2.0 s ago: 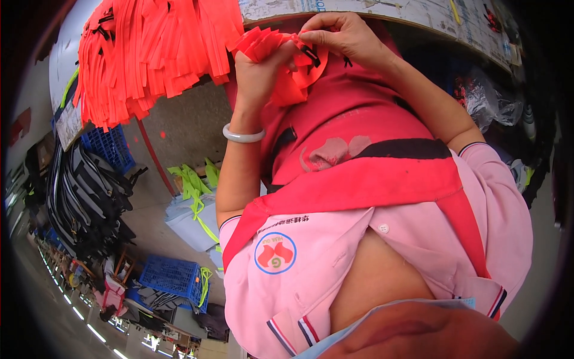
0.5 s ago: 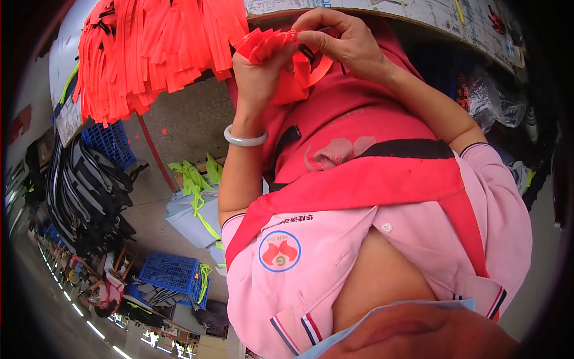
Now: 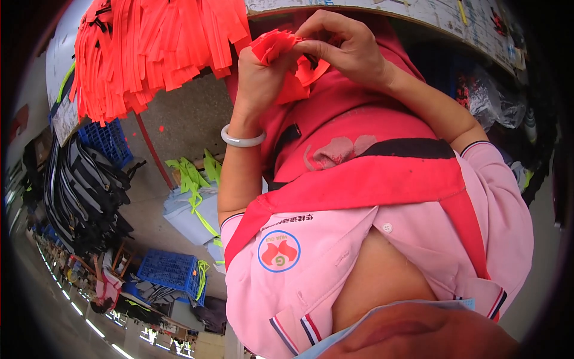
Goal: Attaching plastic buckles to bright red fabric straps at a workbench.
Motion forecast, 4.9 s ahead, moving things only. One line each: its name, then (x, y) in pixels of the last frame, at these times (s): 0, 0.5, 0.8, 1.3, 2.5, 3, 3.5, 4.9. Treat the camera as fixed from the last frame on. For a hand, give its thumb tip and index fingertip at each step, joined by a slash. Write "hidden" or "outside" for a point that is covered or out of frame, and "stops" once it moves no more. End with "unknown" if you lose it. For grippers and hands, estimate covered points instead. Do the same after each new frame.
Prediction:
bundle of red fabric straps: (285, 68) (286, 67) (287, 64) (283, 59) (302, 47) (280, 67) (280, 65) (280, 47)
red fabric strap: (316, 72) (318, 69) (317, 67) (321, 60) (322, 41) outside (231, 2) hidden
left hand: (301, 50)/(300, 45) (299, 47)/(297, 42) (301, 49)/(302, 44) (298, 33)/(298, 27) (310, 17)/(309, 16) (261, 38)/(264, 35) (276, 33)/(280, 30) (287, 26)/(284, 19)
right hand: (305, 47)/(299, 35) (305, 41)/(301, 39) (308, 35)/(307, 34) (309, 36)/(310, 37) (315, 32)/(312, 30) unknown

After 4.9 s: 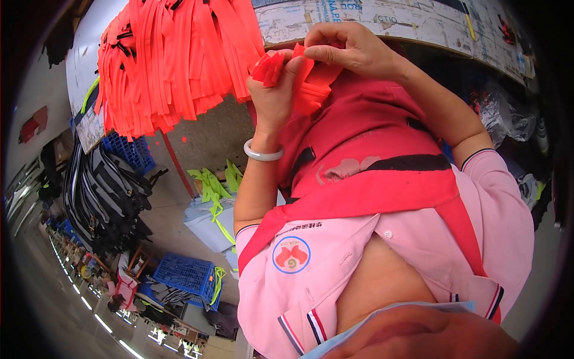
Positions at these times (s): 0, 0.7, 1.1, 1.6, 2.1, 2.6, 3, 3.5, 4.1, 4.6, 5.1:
bundle of red fabric straps: (296, 81) (302, 85) (308, 88) (307, 91) (303, 92) (285, 92) (290, 88) (301, 90) (306, 89) (314, 93) (314, 93)
red fabric strap: hidden hidden hidden hidden (327, 52) (348, 32) (327, 77) hidden hidden hidden hidden
left hand: (301, 60)/(299, 52) (308, 68)/(304, 69) (307, 72)/(299, 68) (305, 71)/(301, 70) (324, 87)/(322, 84) (281, 71)/(276, 67) (290, 63)/(290, 60) (308, 74)/(309, 69) (311, 69)/(314, 73) (319, 75)/(321, 79) (320, 78)/(324, 77)
right hand: (312, 51)/(312, 53) (314, 67)/(316, 65) (306, 66)/(311, 71) (310, 68)/(313, 68) (345, 2)/(343, 5) (441, 28)/(441, 30) (323, 57)/(321, 54) (318, 74)/(320, 71) (340, 46)/(325, 51) (349, 94)/(337, 92) (342, 97)/(342, 99)

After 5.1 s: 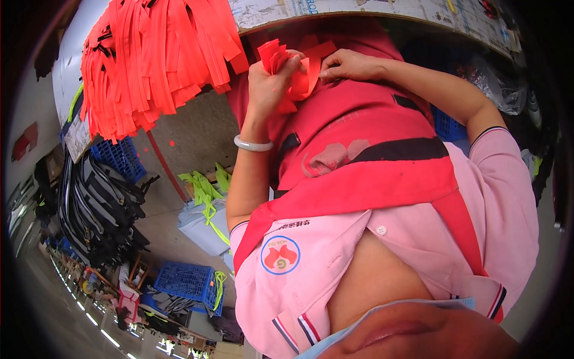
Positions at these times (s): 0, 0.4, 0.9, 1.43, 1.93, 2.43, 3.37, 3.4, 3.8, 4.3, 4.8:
bundle of red fabric straps: (292, 74) (288, 74) (291, 73) (281, 72) (281, 72) (286, 71) (276, 75) (276, 75) (268, 78) stops
black plastic buckle: (320, 54) (316, 54) (297, 50) (286, 46) (316, 45) (312, 50) (305, 59) (306, 59) (294, 69) (296, 72) (296, 77)
red fabric strap: hidden hidden hidden hidden hidden (307, 74) (308, 77) (308, 77) (304, 82) stops
left hand: (297, 58)/(301, 57) (293, 56)/(298, 54) (290, 54)/(290, 53) (277, 52)/(277, 49) (284, 52)/(282, 48) (290, 55)/(293, 50) (285, 52)/(286, 47) (284, 52)/(284, 47) (274, 56)/(277, 51) (276, 58)/(281, 53) (276, 61)/(281, 56)
right hand: (323, 79)/(324, 82) (317, 44)/(313, 54) (295, 31)/(300, 44) (305, 35)/(295, 43) (303, 23)/(292, 30) (294, 44)/(293, 48) (299, 44)/(300, 49) (299, 49)/(300, 54) (291, 50)/(293, 53) (293, 57)/(296, 57) (296, 60)/(302, 60)

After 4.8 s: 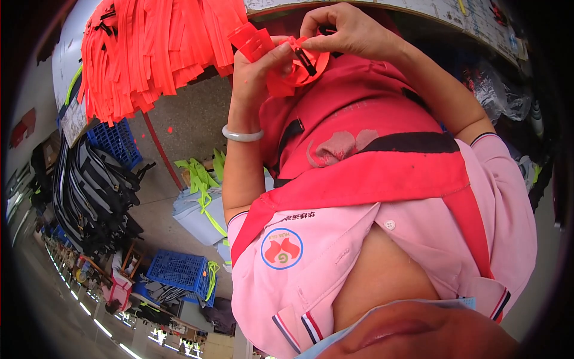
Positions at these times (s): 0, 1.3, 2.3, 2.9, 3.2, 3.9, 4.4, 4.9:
bundle of red fabric straps: (276, 65) (285, 60) (292, 56) (292, 55) (291, 52) (317, 40) (299, 40) (277, 62)
black plastic buckle: (306, 62) (307, 58) (311, 56) (312, 59) (312, 46) (316, 11) (310, 27) (275, 0)
red fabric strap: (316, 71) (313, 70) (315, 69) (315, 69) (321, 59) (337, 47) (331, 42) (285, 12)
left hand: (286, 44)/(291, 40) (294, 45)/(296, 34) (300, 45)/(305, 38) (298, 41)/(302, 39) (303, 31)/(306, 29) (314, 9)/(321, 9) (301, 12)/(301, 8) (260, 32)/(263, 31)
right hand: (308, 44)/(313, 45) (299, 48)/(293, 35) (303, 42)/(299, 34) (301, 45)/(300, 38) (310, 26)/(311, 27) outside (312, 19)/(312, 12) outside

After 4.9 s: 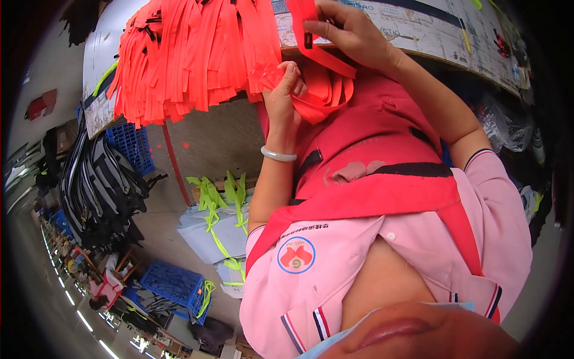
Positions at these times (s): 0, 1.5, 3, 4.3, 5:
bundle of red fabric straps: (303, 95) (305, 90) (306, 82) (312, 89) (308, 95)
red fabric strap: (316, 52) (267, 40) hidden hidden hidden
black plastic buckle: hidden hidden hidden (335, 84) (347, 77)
left hand: (291, 66)/(293, 66) (305, 67)/(314, 64) (310, 68)/(309, 66) (330, 79)/(329, 77) (320, 84)/(320, 73)
right hand: (311, 28)/(305, 21) (308, 42)/(308, 43) (319, 65)/(317, 62) (341, 17)/(336, 25) (334, 53)/(323, 56)

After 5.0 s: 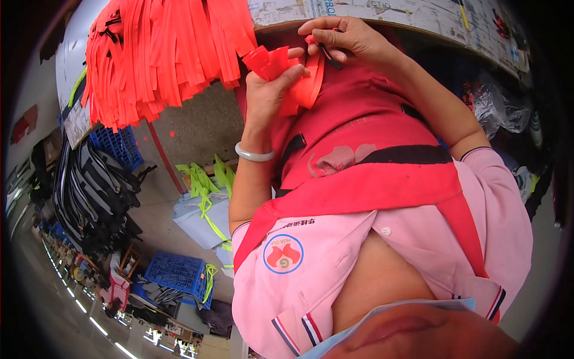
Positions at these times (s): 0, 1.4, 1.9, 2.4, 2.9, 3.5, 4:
bundle of red fabric straps: (287, 79) (287, 81) (277, 82) (276, 83) (281, 77) (278, 80) (282, 76)
black plastic buckle: (330, 57) (322, 70) (308, 85) stops
left hand: (300, 66)/(300, 53) (293, 63)/(293, 58) (289, 69)/(294, 64) (290, 69)/(293, 63) (297, 68)/(296, 61) stops
right hand: (313, 31)/(302, 34) (311, 62)/(309, 66) (307, 67)/(309, 68) (304, 65)/(305, 69) (301, 68)/(299, 58) (299, 75)/(298, 63) (304, 71)/(303, 59)

